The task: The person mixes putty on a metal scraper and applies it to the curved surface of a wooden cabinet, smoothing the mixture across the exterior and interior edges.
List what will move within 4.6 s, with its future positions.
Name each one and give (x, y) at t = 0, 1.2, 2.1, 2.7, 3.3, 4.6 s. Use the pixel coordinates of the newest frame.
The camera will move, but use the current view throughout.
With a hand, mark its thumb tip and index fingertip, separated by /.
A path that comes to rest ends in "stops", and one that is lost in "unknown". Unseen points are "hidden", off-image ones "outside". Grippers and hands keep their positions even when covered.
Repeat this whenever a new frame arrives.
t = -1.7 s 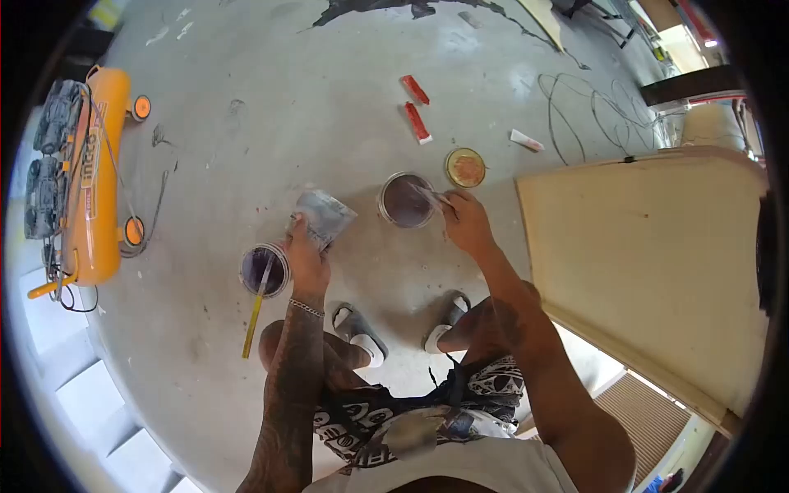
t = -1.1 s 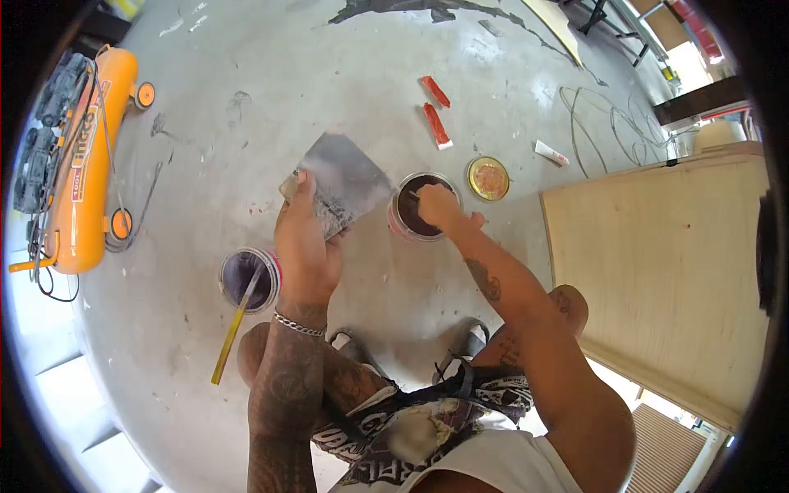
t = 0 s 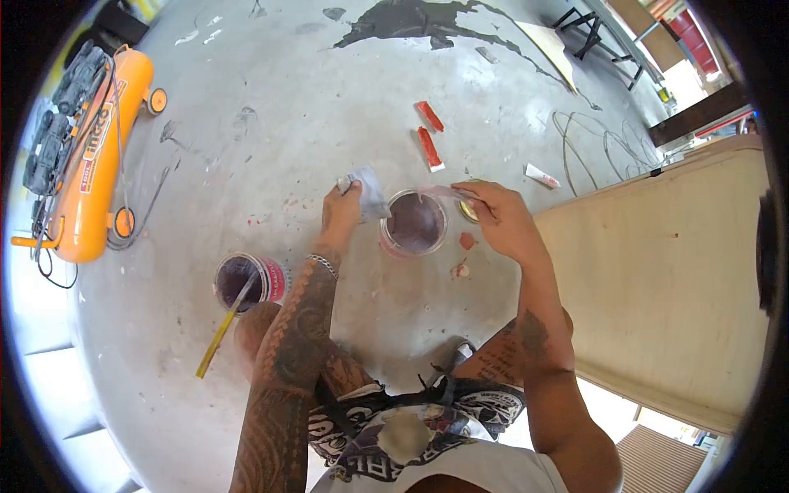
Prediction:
metal putty scraper: (367, 194) (293, 239) (282, 315) (394, 205) (400, 147) hidden
metal putty scraper: (446, 194) (456, 169) (435, 159) (447, 166) (549, 200) hidden
left hand: (357, 182)/(358, 183) (250, 218)/(278, 198) (240, 303)/(260, 286) (360, 186)/(384, 183) (345, 134)/(373, 126) unknown
right hand: (475, 201)/(461, 186) (467, 180)/(455, 166) (442, 161)/(438, 158) (479, 203)/(460, 169) (558, 229)/(553, 192) unknown

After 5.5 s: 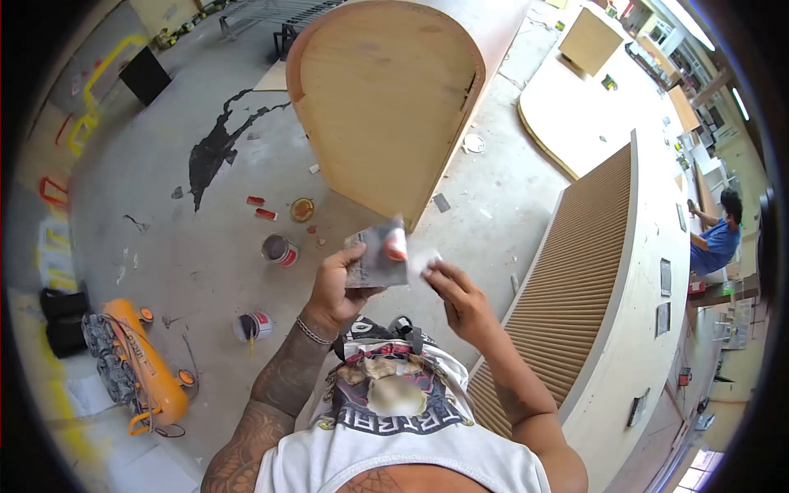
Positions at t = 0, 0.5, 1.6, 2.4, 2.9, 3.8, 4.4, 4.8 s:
metal putty scraper: (377, 256) (388, 238) (298, 203) (272, 211) (284, 225) (275, 229) (266, 210) (275, 220)
metal putty scraper: (425, 263) (435, 215) (337, 227) (309, 264) (289, 226) (299, 205) (329, 244) (312, 240)
left hand: (358, 244)/(375, 242) (373, 210)/(390, 216) (292, 208)/(302, 214) (265, 249)/(263, 230) (274, 214)/(296, 214) (261, 219)/(274, 210) (241, 201)/(258, 194) (261, 225)/(270, 233)
right hand: (446, 295)/(427, 277) (451, 254)/(424, 230) (346, 233)/(352, 219) (328, 252)/(316, 245) (310, 262)/(279, 243) (319, 251)/(284, 229) (356, 271)/(333, 240) (319, 257)/(333, 232)

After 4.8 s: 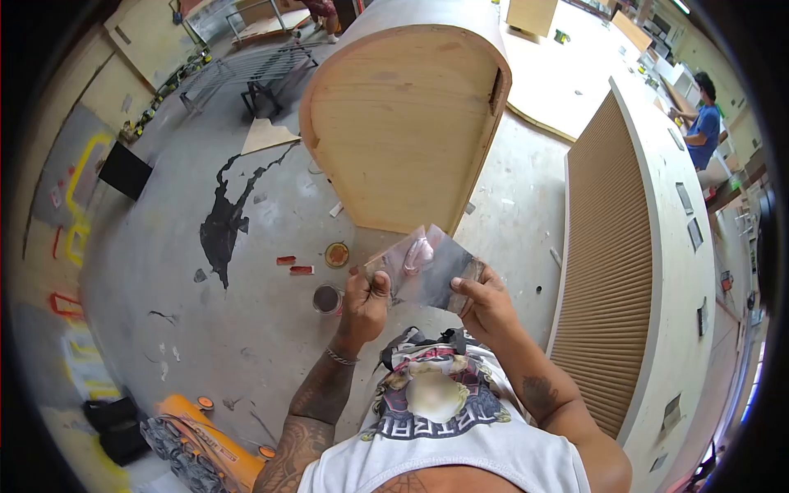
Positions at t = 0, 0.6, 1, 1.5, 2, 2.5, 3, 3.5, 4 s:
metal putty scraper: (392, 263) (393, 280) (438, 280) (400, 270) (365, 261) (442, 277) (480, 230) (580, 186) (617, 208)
metal putty scraper: (439, 270) (444, 269) (454, 314) (439, 286) (452, 281) (518, 259) (527, 236) (608, 244) (651, 212)
left hand: (381, 272)/(388, 278) (367, 271)/(389, 261) (437, 313)/(438, 307) (389, 275)/(409, 269) (340, 282)/(356, 263) (425, 304)/(435, 284) (468, 228)/(491, 229) (568, 196)/(576, 195) (611, 212)/(614, 207)
right hand: (455, 283)/(453, 256) (460, 299)/(444, 280) (471, 294)/(449, 286) (468, 323)/(453, 305) (462, 289)/(451, 270) (544, 250)/(518, 231) (530, 276)/(530, 254) (617, 245)/(610, 234) (664, 214)/(651, 204)

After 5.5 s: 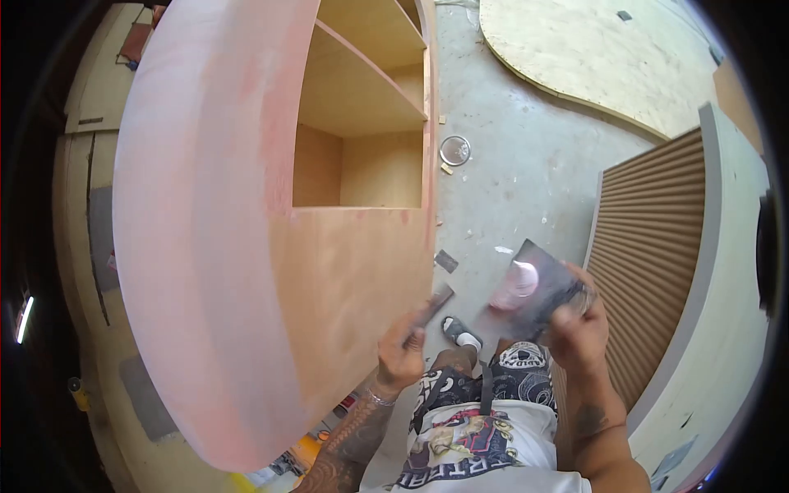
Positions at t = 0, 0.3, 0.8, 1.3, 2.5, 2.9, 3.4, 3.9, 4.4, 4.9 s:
metal putty scraper: (434, 304) (421, 258) (397, 183) (411, 184) (313, 241) (242, 293) (288, 356) (275, 403) (313, 389) (314, 344)
metal putty scraper: (535, 291) (440, 254) (458, 220) (437, 111) (286, 182) (317, 228) (244, 376) (340, 379) (279, 433) (291, 301)
left hand: (425, 326)/(431, 311) (409, 256)/(439, 249) (381, 223)/(388, 203) (397, 178)/(413, 170) (283, 236)/(295, 210) (233, 320)/(238, 295) (267, 348)/(278, 325) (308, 424)/(287, 423) (305, 397)/(308, 373) (287, 350)/(291, 319)
right hand: (555, 314)/(549, 268) (468, 288)/(437, 273) (476, 198)/(456, 199) (481, 134)/(452, 96) (348, 170)/(288, 191) (339, 218)/(317, 194) (297, 369)/(252, 410) (327, 359)/(315, 356) (343, 426)/(283, 467) (368, 303)/(313, 329)

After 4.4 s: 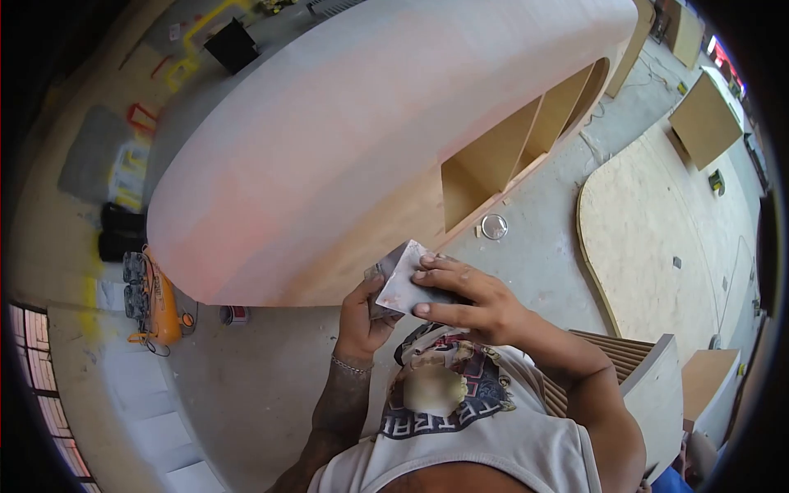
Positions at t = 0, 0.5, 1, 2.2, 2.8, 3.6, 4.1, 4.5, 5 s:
metal putty scraper: (383, 276) (439, 252) (499, 223) (524, 197) (568, 195) (527, 198) (527, 211) (506, 184) (535, 218)
metal putty scraper: (412, 282) (486, 224) (539, 197) (561, 180) (593, 183) (590, 158) (592, 173) (576, 199) (579, 173)
left hand: (373, 276)/(389, 264) (423, 239)/(433, 225) (489, 205)/(497, 194) (508, 184)/(516, 177) (562, 213)/(573, 196) (514, 185)/(509, 174) (515, 198)/(522, 190) (490, 178)/(481, 162) (522, 198)/(516, 207)
right hand: (456, 308)/(420, 306) (519, 259)/(492, 246) (562, 232)/(543, 211) (576, 217)/(564, 191) (604, 178)/(584, 169) (609, 198)/(600, 175) (605, 215)/(593, 195) (588, 212)/(574, 187) (594, 192)/(583, 163)

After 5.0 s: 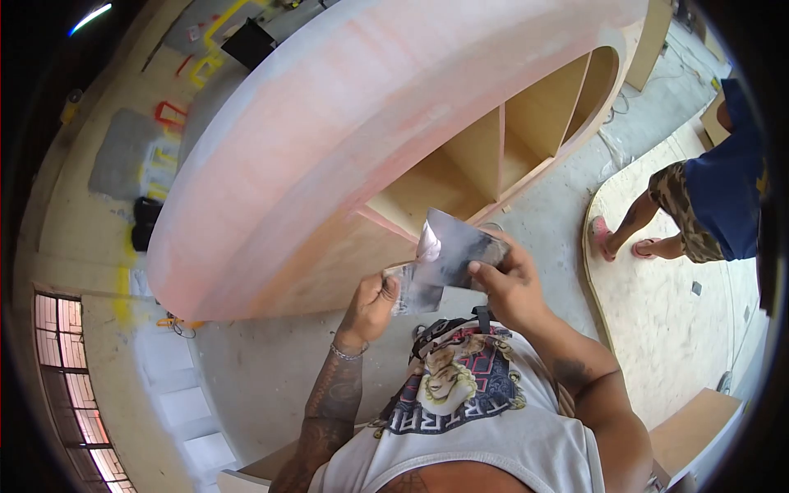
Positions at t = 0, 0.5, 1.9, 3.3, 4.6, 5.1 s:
metal putty scraper: (413, 288) (380, 275) (364, 268) (351, 283) (359, 258) (342, 269)
metal putty scraper: (455, 251) (437, 260) (433, 275) (408, 165) (389, 203) (515, 88)
left hand: (389, 274)/(402, 273) (351, 272)/(367, 249) (333, 256)/(355, 242) (330, 276)/(336, 258) (343, 252)/(354, 238) (322, 264)/(331, 250)
right hand: (472, 273)/(466, 237) (481, 285)/(444, 264) (469, 281)/(430, 291) (402, 193)/(410, 154) (414, 242)/(395, 212) (523, 113)/(524, 84)

